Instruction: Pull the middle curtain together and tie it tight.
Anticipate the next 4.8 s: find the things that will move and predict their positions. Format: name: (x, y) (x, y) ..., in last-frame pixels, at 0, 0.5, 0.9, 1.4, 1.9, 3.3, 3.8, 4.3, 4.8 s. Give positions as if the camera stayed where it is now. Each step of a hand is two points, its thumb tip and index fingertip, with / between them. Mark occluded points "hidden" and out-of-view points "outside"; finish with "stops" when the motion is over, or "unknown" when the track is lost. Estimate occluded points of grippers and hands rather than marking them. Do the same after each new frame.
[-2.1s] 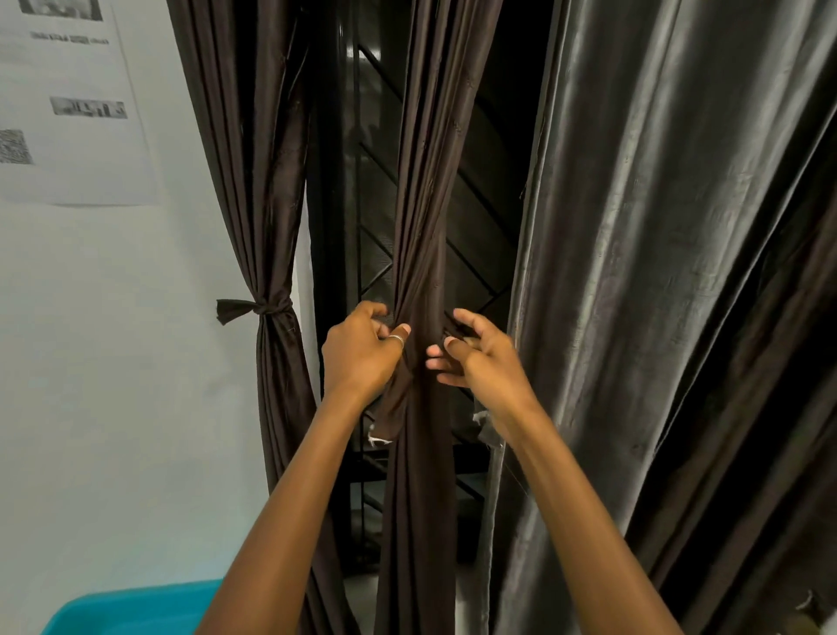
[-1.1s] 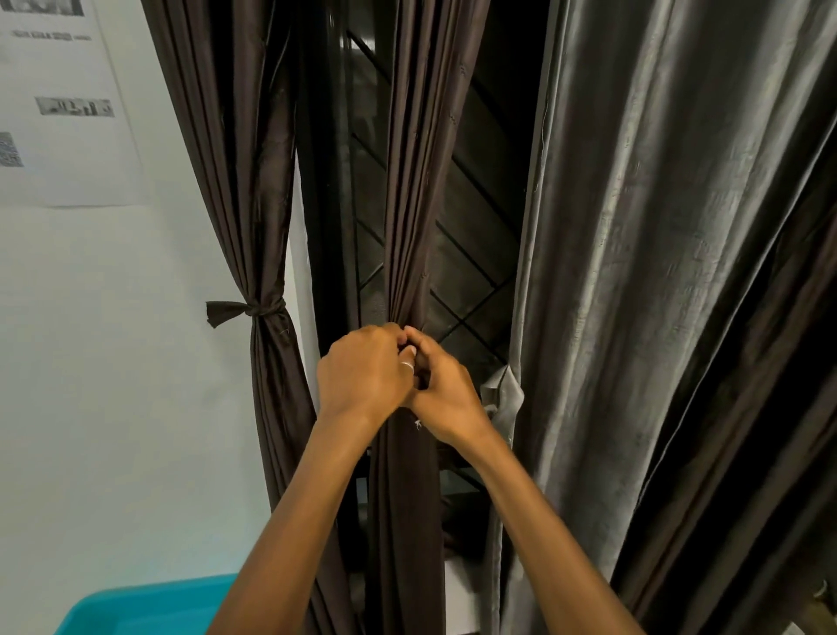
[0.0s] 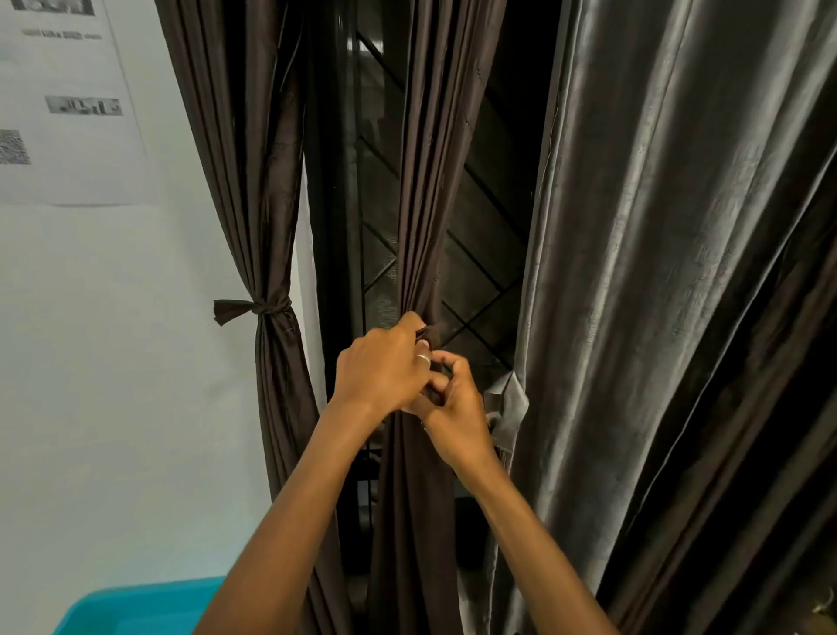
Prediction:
dark brown curtain: (421, 278) (417, 276) (418, 271) (424, 272) (429, 272) (434, 275) (439, 276) (460, 299) (460, 299)
left hand: (425, 340)/(423, 324) (405, 340)/(408, 339) (406, 340)/(414, 348) (401, 333)/(410, 325) (409, 334)/(418, 335) (397, 330)/(401, 319) (410, 336)/(408, 335) (444, 355)/(428, 342) (505, 368)/(492, 362)
right hand: (405, 390)/(426, 356) (444, 334)/(440, 316) (423, 311)/(421, 310) (420, 315)/(417, 306) (401, 373)/(423, 352) (474, 354)/(472, 345) (474, 358)/(475, 347) (497, 371)/(493, 356) (545, 395)/(540, 396)

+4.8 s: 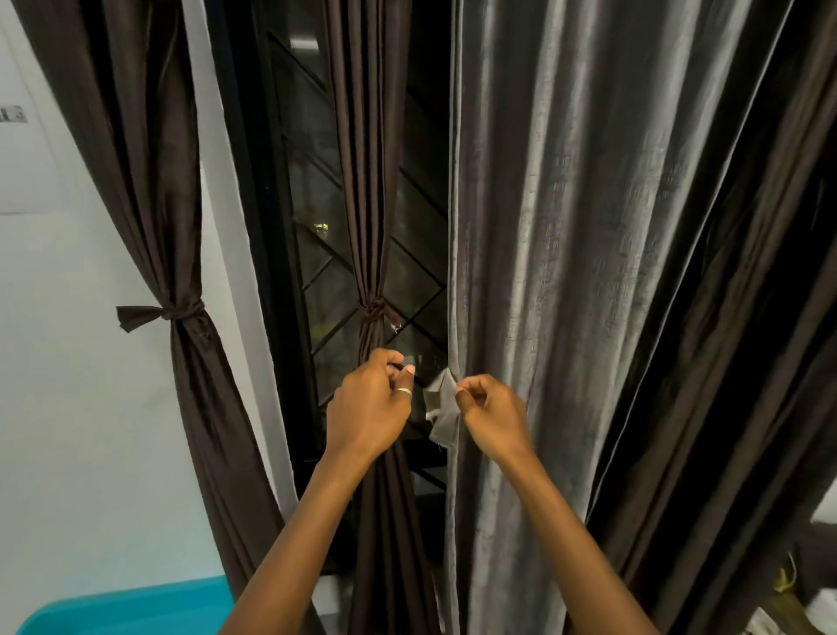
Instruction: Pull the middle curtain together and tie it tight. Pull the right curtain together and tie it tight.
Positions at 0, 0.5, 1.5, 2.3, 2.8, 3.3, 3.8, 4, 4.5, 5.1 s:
silver-grey curtain: (556, 288) (549, 274) (540, 293) (520, 320) (516, 312) (554, 307) (563, 313) (562, 313) (557, 320) (554, 328)
left hand: (409, 363)/(402, 357) (403, 362)/(403, 363) (452, 403)/(447, 405) (441, 425)/(442, 440) (435, 418)/(433, 429) (480, 423)/(478, 412) (487, 395)/(482, 422) (485, 396)/(481, 420) (478, 398)/(471, 429) (498, 404)/(485, 445)
right hand: (461, 388)/(456, 390) (433, 332)/(453, 330) (453, 386)/(468, 409) (510, 393)/(531, 377) (536, 416)/(537, 432) (481, 426)/(475, 419) (482, 424)/(481, 422) (485, 419)/(472, 412) (616, 394)/(666, 383) (582, 420)/(602, 444)

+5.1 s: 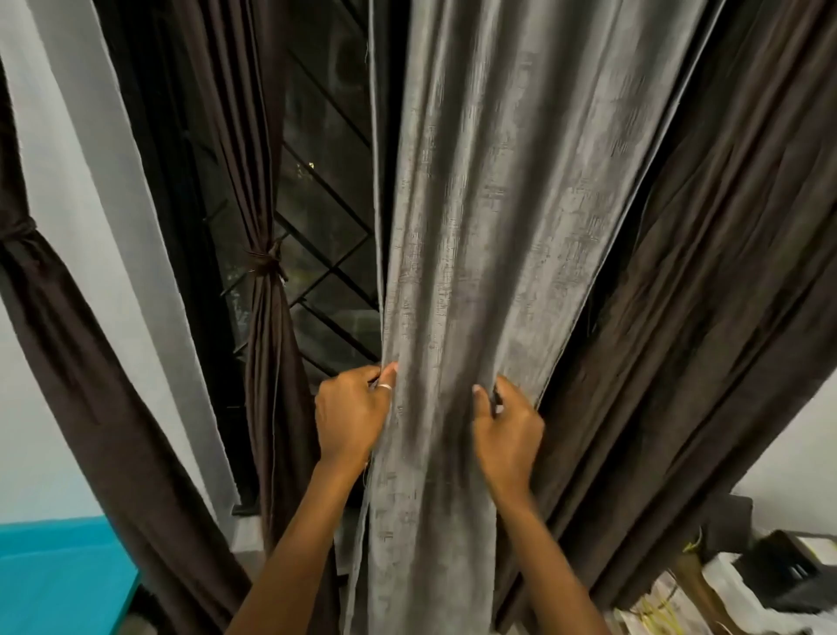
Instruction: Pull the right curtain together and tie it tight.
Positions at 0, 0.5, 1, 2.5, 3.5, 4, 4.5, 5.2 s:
silver-grey curtain: (477, 288) (464, 282) (483, 289) (479, 284) (527, 288) (525, 286) (511, 288) (483, 287)
left hand: (393, 366)/(369, 408) (360, 363)/(341, 403) (393, 368)/(374, 403) (388, 363)/(377, 395) (430, 372)/(411, 404) (436, 361)/(421, 387) (421, 359)/(404, 392) (446, 374)/(423, 404)
right hand: (482, 389)/(495, 415) (465, 377)/(470, 391) (432, 407)/(425, 389) (519, 354)/(556, 338) (439, 391)/(427, 387) (430, 396)/(426, 368) (572, 365)/(624, 353) (457, 393)/(449, 374)

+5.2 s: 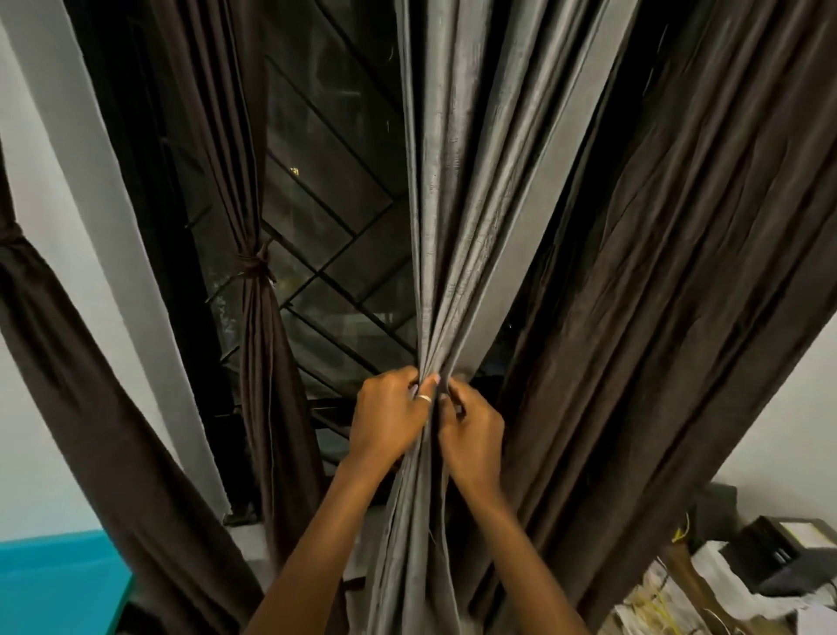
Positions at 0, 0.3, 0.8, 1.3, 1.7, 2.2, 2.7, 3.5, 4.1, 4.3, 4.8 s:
silver-grey curtain: (468, 288) (458, 288) (461, 290) (465, 283) (459, 284) (458, 313) (449, 306) (429, 297) (420, 295) (423, 299) (428, 304)
left hand: (434, 374)/(412, 405) (422, 370)/(401, 402) (452, 375)/(417, 388) (418, 373)/(418, 380) (406, 382)/(418, 375) (406, 392)/(423, 393) (413, 365)/(388, 396) (433, 358)/(418, 367) (424, 366)/(423, 352) (427, 366)/(403, 366) (430, 356)/(400, 369)
right hand: (446, 393)/(437, 375) (433, 397)/(428, 378) (421, 400)/(413, 382) (450, 384)/(476, 341) (450, 393)/(438, 359) (449, 410)/(428, 379) (452, 381)/(464, 384) (425, 410)/(421, 368) (447, 380)/(429, 376) (447, 372)/(440, 373) (448, 385)/(450, 381)

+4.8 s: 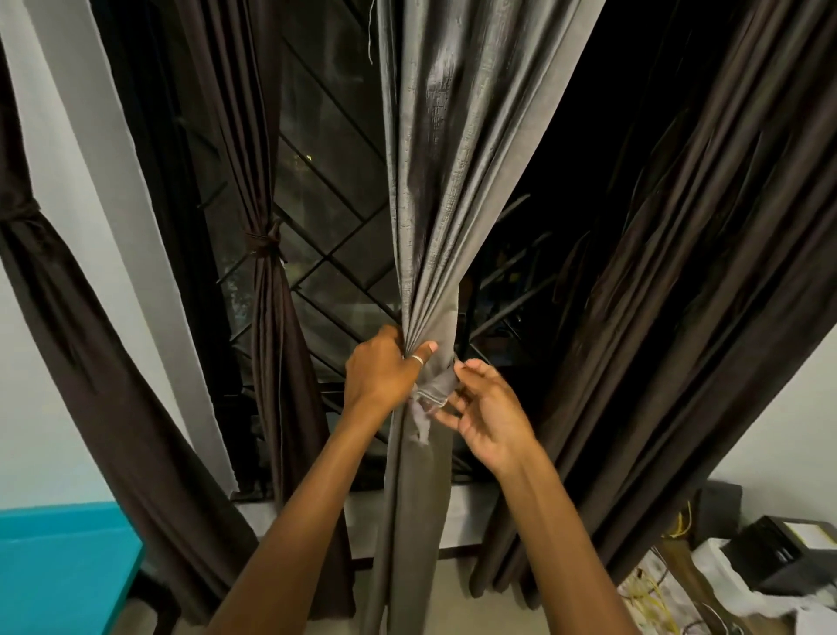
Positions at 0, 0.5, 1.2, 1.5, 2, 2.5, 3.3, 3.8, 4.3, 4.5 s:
left hand: (433, 340)/(403, 352) (430, 354)/(402, 353) (426, 357)/(409, 363) (431, 352)/(422, 367) (422, 361)/(418, 371) (408, 364)/(409, 372) (410, 361)/(403, 362) (410, 361)/(405, 365) (409, 344)/(402, 346) (413, 352)/(408, 351)
right hand: (450, 369)/(452, 365) (417, 394)/(430, 358) (415, 393)/(440, 374) (414, 392)/(431, 376) (448, 362)/(438, 356) (419, 350)/(424, 344) (416, 377)/(411, 349) (414, 379)/(418, 371) (422, 377)/(425, 366) (431, 381)/(428, 375)

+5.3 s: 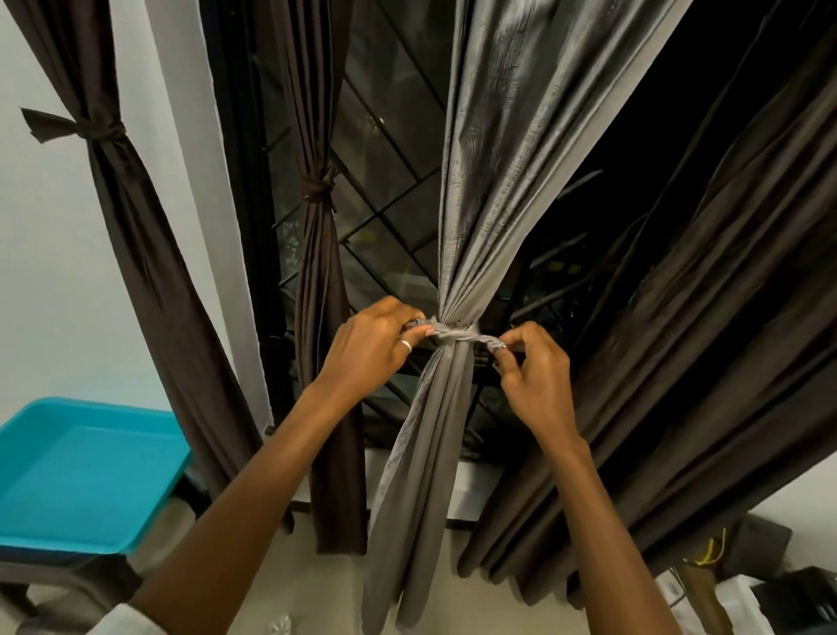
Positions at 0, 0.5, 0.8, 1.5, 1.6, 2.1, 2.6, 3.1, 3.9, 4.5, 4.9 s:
silver-grey curtain: (473, 268) (471, 284) (471, 288) (492, 282) (495, 282) (489, 265) (476, 230) stops
wide dark brown curtain: (713, 340) (713, 340) (713, 340) (713, 340) (713, 340) (713, 340) (713, 340) outside outside (829, 222) outside
left hand: (429, 325)/(420, 316) (442, 340)/(435, 331) (453, 360)/(442, 361) (460, 329)/(453, 308) (459, 331)/(453, 309) (475, 319)/(444, 303) (619, 327)/(601, 312) (688, 286)/(670, 277) (649, 209)/(632, 206) (597, 190)/(579, 189) (705, 235)/(684, 234)
right hand: (499, 349)/(502, 348) (499, 359)/(491, 333) (494, 363)/(493, 335) (483, 346)/(481, 339) (484, 345)/(482, 341) (500, 343)/(497, 333) (644, 340)/(636, 334) (691, 263)/(699, 250) (725, 244)/(741, 239) (795, 261)/(799, 262) (696, 254)/(694, 257)

